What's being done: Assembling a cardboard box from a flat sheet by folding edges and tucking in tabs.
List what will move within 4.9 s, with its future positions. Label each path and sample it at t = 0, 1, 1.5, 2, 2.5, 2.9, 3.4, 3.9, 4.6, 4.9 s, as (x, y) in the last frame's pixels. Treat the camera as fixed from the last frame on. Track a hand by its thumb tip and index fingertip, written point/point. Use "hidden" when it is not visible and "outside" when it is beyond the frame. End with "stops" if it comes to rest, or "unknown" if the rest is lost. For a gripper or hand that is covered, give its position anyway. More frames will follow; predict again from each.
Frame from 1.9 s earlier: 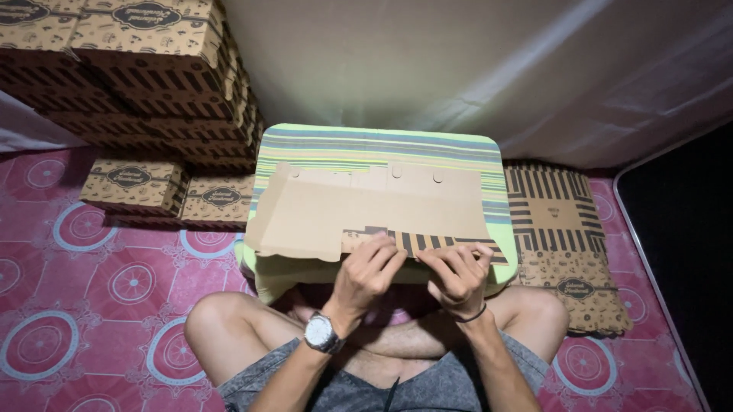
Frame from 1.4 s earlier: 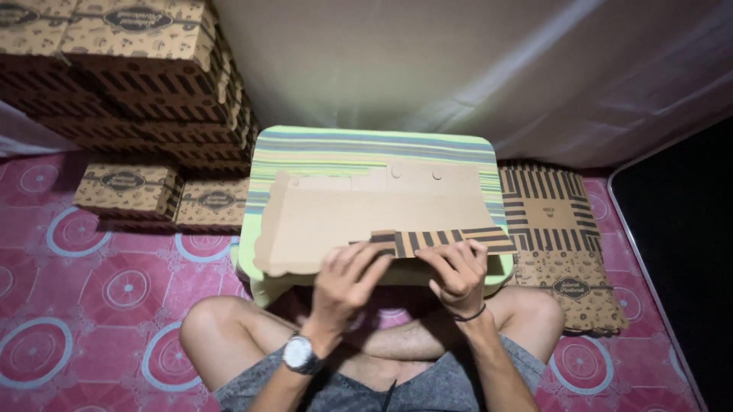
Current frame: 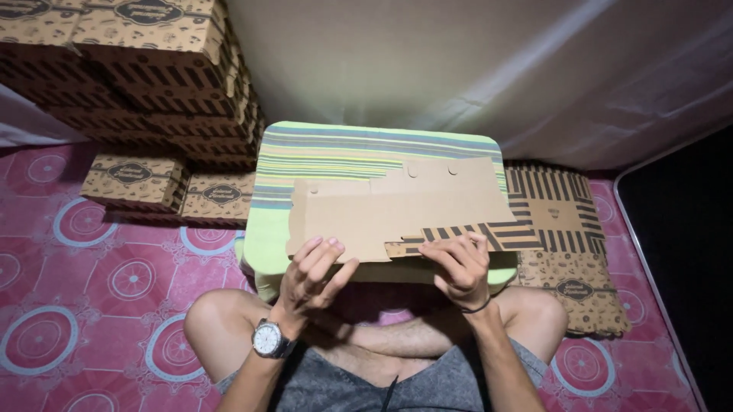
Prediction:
brown cardboard box blank with striped flaps: (403, 215) (408, 213) (407, 216) (415, 211) (417, 210) (423, 208) (422, 214) (394, 208) stops
left hand: (350, 268)/(358, 257) (352, 259)/(362, 255) (367, 254)/(372, 257) (341, 257)/(347, 258) (358, 258)/(366, 260) (330, 260)/(342, 259) (335, 263)/(342, 259) (297, 236)/(290, 210) (387, 283)/(366, 235) (348, 269)/(354, 218)
right hand: (435, 251)/(420, 253) (391, 252)/(375, 256) (390, 260)/(377, 261) (385, 252)/(376, 248) (387, 253)/(376, 259) (399, 248)/(387, 253) (387, 257)/(374, 254) (471, 270)/(493, 243) (372, 347)/(374, 308) (472, 284)/(479, 260)

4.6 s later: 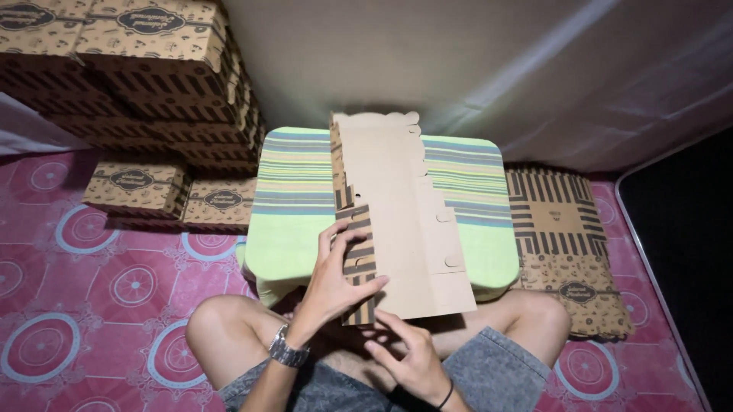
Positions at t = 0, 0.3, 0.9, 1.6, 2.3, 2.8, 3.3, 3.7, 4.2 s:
brown cardboard box blank with striped flaps: (395, 211) (397, 208) (398, 212) (391, 211) (396, 210) (384, 206) stops
left hand: (385, 284)/(364, 236) (346, 270)/(352, 220) (372, 264)/(364, 227) (387, 264)/(366, 233) (386, 265)/(364, 227) (385, 252)/(363, 225) (383, 245)/(365, 224) (385, 252)/(388, 228) (376, 244)/(376, 228)
right hand: (371, 349)/(372, 310) (470, 284)/(477, 260) (460, 271)/(468, 240) (419, 249)/(425, 214) (464, 282)/(452, 261) (417, 253)/(417, 222) (405, 261)/(399, 233) (409, 249)/(401, 229) (418, 202)/(427, 201)

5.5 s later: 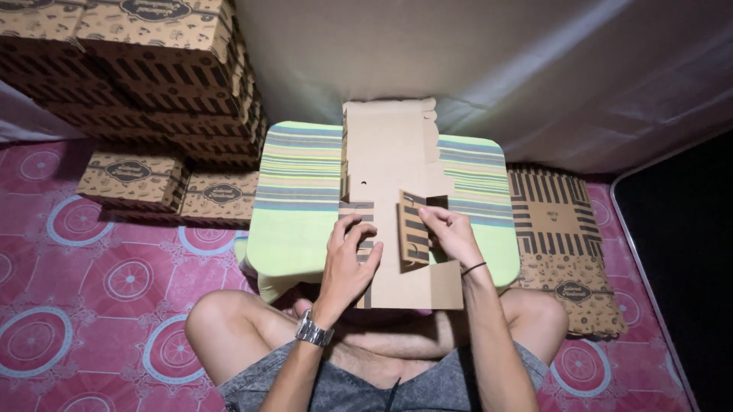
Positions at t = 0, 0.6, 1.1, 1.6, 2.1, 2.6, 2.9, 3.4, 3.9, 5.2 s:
brown cardboard box blank with striped flaps: (389, 203) (392, 203) (390, 203) (389, 202) (387, 202) (387, 202) (387, 204) (387, 204) (386, 203) (398, 216)
left hand: (380, 245)/(375, 234) (378, 244)/(372, 224) (375, 243)/(368, 221) (374, 242)/(366, 220) (375, 242)/(367, 222) (375, 244)/(368, 226) (375, 244)/(369, 225) (376, 242)/(369, 224) (375, 242)/(369, 224) (336, 220)/(338, 210)
right hand: (421, 213)/(419, 211) (423, 233)/(422, 245) (425, 248)/(425, 236) (425, 251)/(422, 233) (436, 247)/(427, 232) (421, 268)/(426, 254) (424, 271)/(427, 256) (422, 287)/(428, 261) (421, 300)/(425, 264) (442, 255)/(440, 243)

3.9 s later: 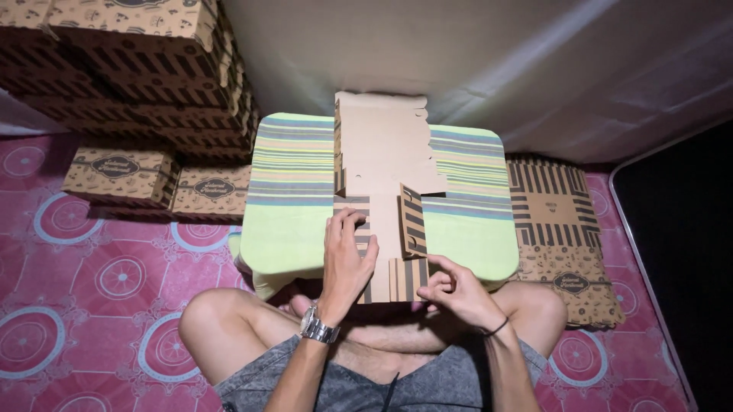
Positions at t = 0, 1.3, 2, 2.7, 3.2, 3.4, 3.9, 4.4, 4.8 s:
brown cardboard box blank with striped flaps: (383, 196) (396, 209) (395, 225) (398, 227) (390, 223) (397, 226) stops
left hand: (372, 236)/(366, 218) (332, 214)/(333, 203) (349, 212)/(341, 193) (354, 216)/(355, 197) (346, 214)/(346, 197) (349, 214)/(351, 198) stops
right hand: (419, 294)/(423, 258) (440, 248)/(439, 236) (453, 218)/(436, 208) (437, 202)/(435, 206) (430, 228)/(434, 219) (457, 204)/(444, 198) (445, 181)/(437, 189) (447, 167)/(443, 168) (451, 156)/(447, 156)

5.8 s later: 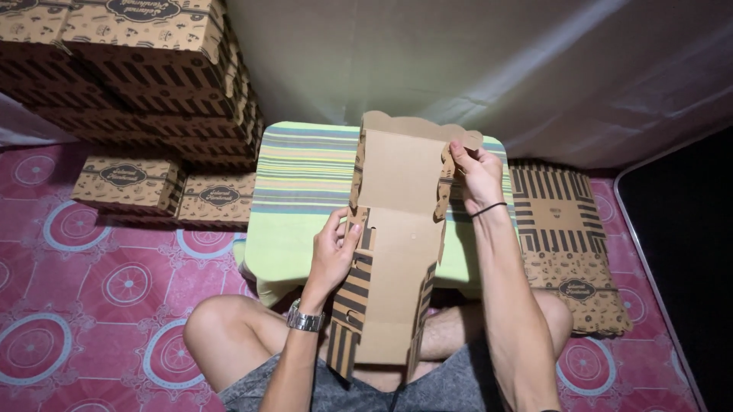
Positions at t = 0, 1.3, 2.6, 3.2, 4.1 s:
brown cardboard box blank with striped flaps: (399, 236) (398, 234) (386, 199) stops
left hand: (355, 227)/(357, 210) (355, 226)/(358, 210) (364, 207)/(347, 181) (340, 295)/(370, 265) (344, 272)/(334, 238)
right hand: (452, 140)/(455, 146) (465, 125)/(451, 132) (447, 239)/(444, 214) (430, 305)/(439, 266) (442, 256)/(444, 227)

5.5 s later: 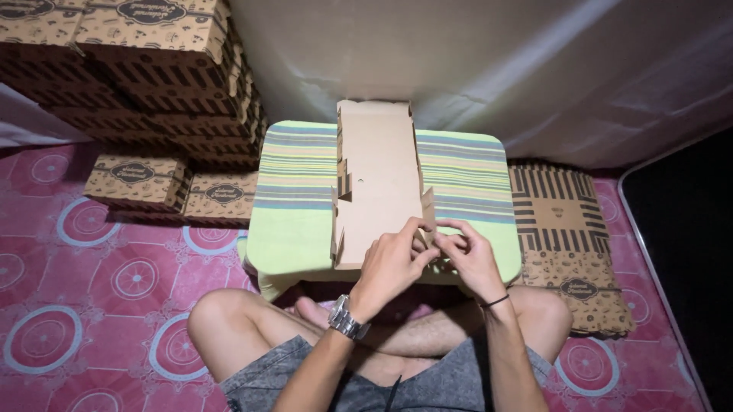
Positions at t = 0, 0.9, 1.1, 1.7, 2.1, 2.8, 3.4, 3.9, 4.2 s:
left hand: (434, 254)/(427, 233) (424, 240)/(425, 232) (423, 242)/(428, 232) (432, 254)/(429, 227) (430, 258)/(429, 227) (419, 241)/(430, 221) (433, 245)/(422, 226) (430, 244)/(424, 221) (432, 245)/(423, 215)

